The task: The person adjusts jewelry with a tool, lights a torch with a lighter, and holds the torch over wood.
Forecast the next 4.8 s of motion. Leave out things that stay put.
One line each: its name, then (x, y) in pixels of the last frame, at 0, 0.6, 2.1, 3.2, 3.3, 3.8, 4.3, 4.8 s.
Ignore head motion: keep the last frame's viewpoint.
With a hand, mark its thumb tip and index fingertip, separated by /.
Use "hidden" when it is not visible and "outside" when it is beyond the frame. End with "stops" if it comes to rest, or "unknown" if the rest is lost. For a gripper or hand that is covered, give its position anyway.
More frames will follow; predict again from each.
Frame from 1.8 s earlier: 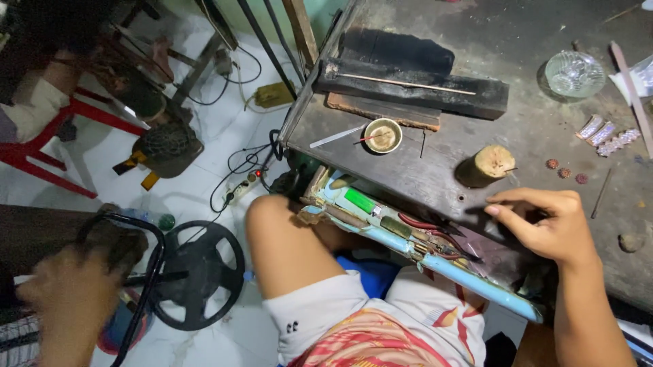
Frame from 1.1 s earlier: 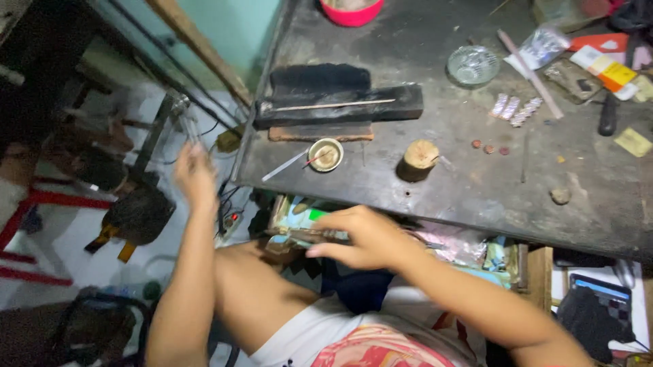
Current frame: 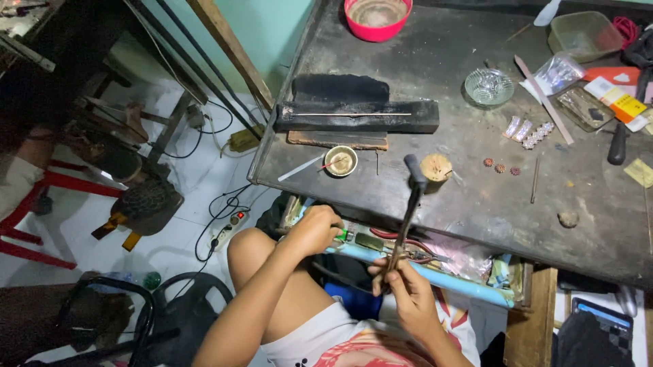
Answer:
metal gas torch: (401, 241) (369, 220) (327, 200) (278, 174) (295, 174) (259, 182) (268, 176) (302, 168)
green lighter: (342, 234) (351, 175) (335, 219) stops
small cream cup with a stick: (341, 161) (341, 161) (341, 161) (353, 164) (372, 153) (438, 70) stops
left hand: (340, 228)/(341, 229) (344, 152)/(353, 181) (326, 231)/(329, 217) (277, 198)/(267, 181) (295, 202)/(285, 184) (264, 211)/(254, 192) (270, 205)/(259, 185) (299, 196)/(292, 176)
right hand: (390, 271)/(376, 263) (366, 267)/(380, 229) (326, 239)/(332, 199) (342, 179)/(369, 152) (362, 170)/(394, 136) (426, 86)/(462, 50) (452, 65)/(473, 49) (325, 310)/(301, 268)

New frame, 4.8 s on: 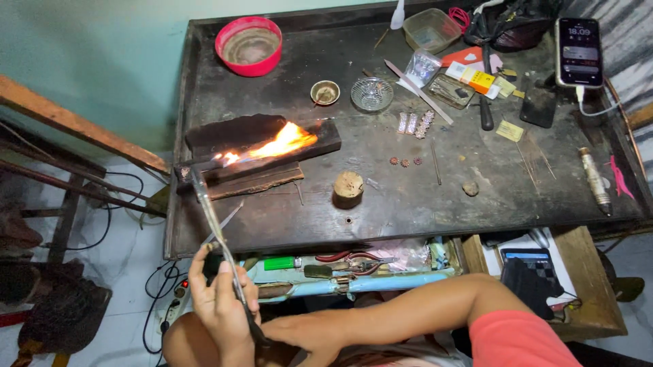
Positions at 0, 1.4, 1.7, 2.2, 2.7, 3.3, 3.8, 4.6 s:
metal gas torch: (217, 234) (163, 265) (187, 253) (220, 233) (198, 244) (171, 256) (163, 259) (159, 260)
left hand: (223, 266)/(209, 247) (168, 291)/(155, 273) (189, 280)/(178, 259) (220, 258)/(212, 239) (198, 269)/(189, 249) (171, 282)/(160, 263) (163, 285)/(152, 265) (159, 285)/(148, 267)
right hand: outside/(253, 337) outside/(239, 332) outside/(240, 328) outside/(249, 326) outside/(246, 327) outside/(239, 328) (263, 299)/(258, 297) (282, 290)/(289, 305)

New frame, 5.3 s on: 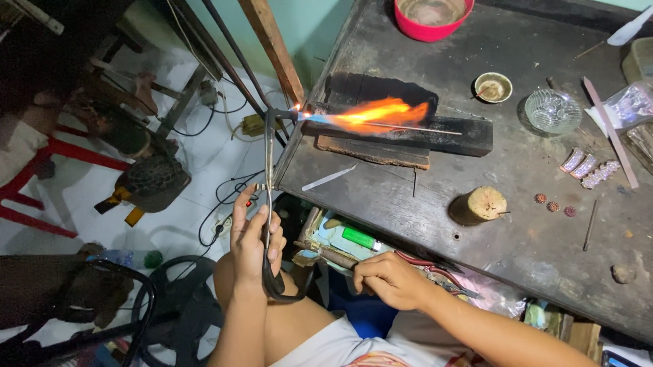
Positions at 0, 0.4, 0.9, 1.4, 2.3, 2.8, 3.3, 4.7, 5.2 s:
metal gas torch: (268, 187) (279, 185) (296, 188) (298, 184) (270, 184) (264, 182) (273, 189) (328, 189) (348, 187)
left hand: (262, 207)/(258, 188) (272, 209)/(267, 185) (289, 210)/(285, 188) (290, 206)/(286, 183) (263, 207)/(258, 184) (256, 205)/(252, 182) (267, 213)/(261, 192) (322, 215)/(318, 190) (340, 212)/(337, 187)
right hand: (366, 276)/(361, 293) (358, 276)/(347, 284) (354, 276)/(348, 284) (352, 274)/(350, 285) (351, 275)/(351, 286) (351, 277)/(354, 288) (327, 353)/(305, 297) (349, 354)/(327, 299) (351, 351)/(335, 302)

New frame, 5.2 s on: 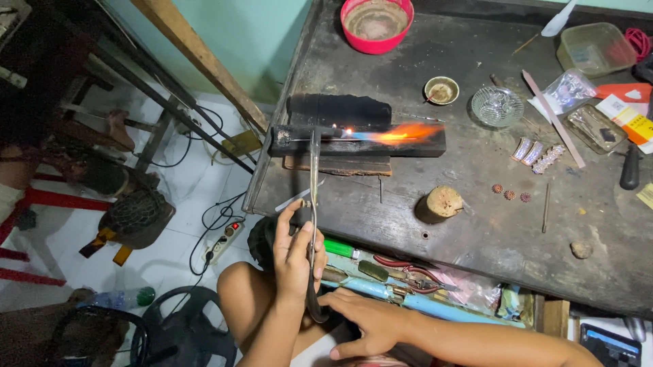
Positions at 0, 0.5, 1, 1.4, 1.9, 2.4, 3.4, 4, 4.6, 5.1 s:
metal gas torch: (313, 201) (298, 202) (262, 204) (247, 203) (236, 210) (243, 211) (264, 209) (238, 212) (284, 208) (311, 206)
left hand: (308, 226)/(304, 203) (293, 226)/(290, 203) (256, 227)/(251, 205) (240, 226)/(237, 204) (230, 232)/(225, 213) (240, 234)/(234, 214) (260, 234)/(252, 210) (236, 237)/(226, 213) (280, 233)/(274, 210) (307, 228)/(301, 206)
right hand: (332, 357)/(314, 312) (323, 360)/(302, 313) (298, 340)/(280, 306) (285, 338)/(269, 304) (320, 332)/(306, 294) (350, 305)/(347, 295) (353, 303)/(351, 293) (350, 301)/(350, 293) (305, 366)/(289, 306) (325, 349)/(311, 310)

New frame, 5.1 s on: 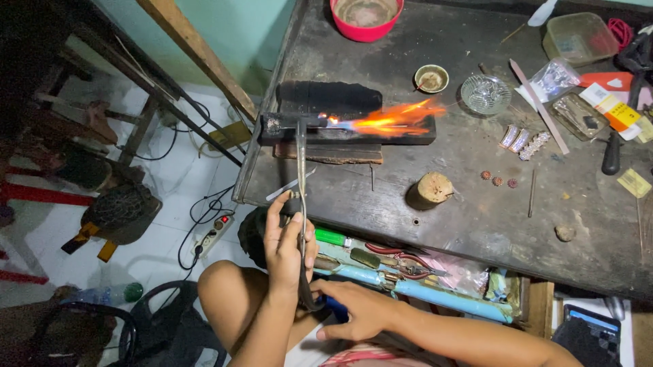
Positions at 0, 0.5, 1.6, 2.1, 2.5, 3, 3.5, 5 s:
metal gas torch: (302, 194) (312, 191) (312, 192) (319, 191) (321, 191) (325, 191) (314, 190) (258, 198)
left hand: (298, 216)/(292, 194) (308, 214)/(304, 193) (307, 216)/(303, 195) (313, 214)/(311, 193) (315, 214)/(312, 193) (320, 214)/(317, 193) (310, 215)/(305, 194) (253, 221)/(248, 200)
right hand: (318, 335)/(304, 297) (323, 336)/(317, 304) (359, 275)/(357, 264) (355, 281)/(353, 269) stops

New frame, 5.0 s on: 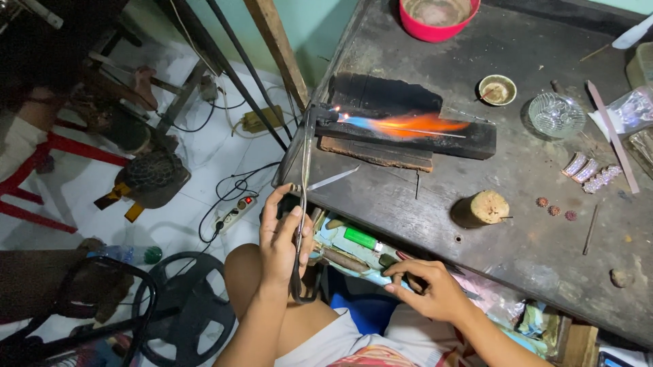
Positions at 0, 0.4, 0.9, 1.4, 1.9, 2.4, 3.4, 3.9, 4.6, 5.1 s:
metal gas torch: (304, 187) (308, 188) (319, 188) (305, 191) (289, 187) (279, 186) (271, 187) stops
left hand: (297, 209)/(293, 187) (300, 212)/(297, 187) (311, 211)/(310, 187) (298, 216)/(295, 191) (283, 213)/(279, 190) (273, 210)/(268, 189) (265, 210)/(259, 188) (264, 210)/(257, 185) stops
right hand: (387, 286)/(386, 277) (328, 336)/(310, 281) (314, 341)/(310, 304) (306, 348)/(304, 314) (361, 325)/(349, 293) (383, 292)/(381, 280) stops

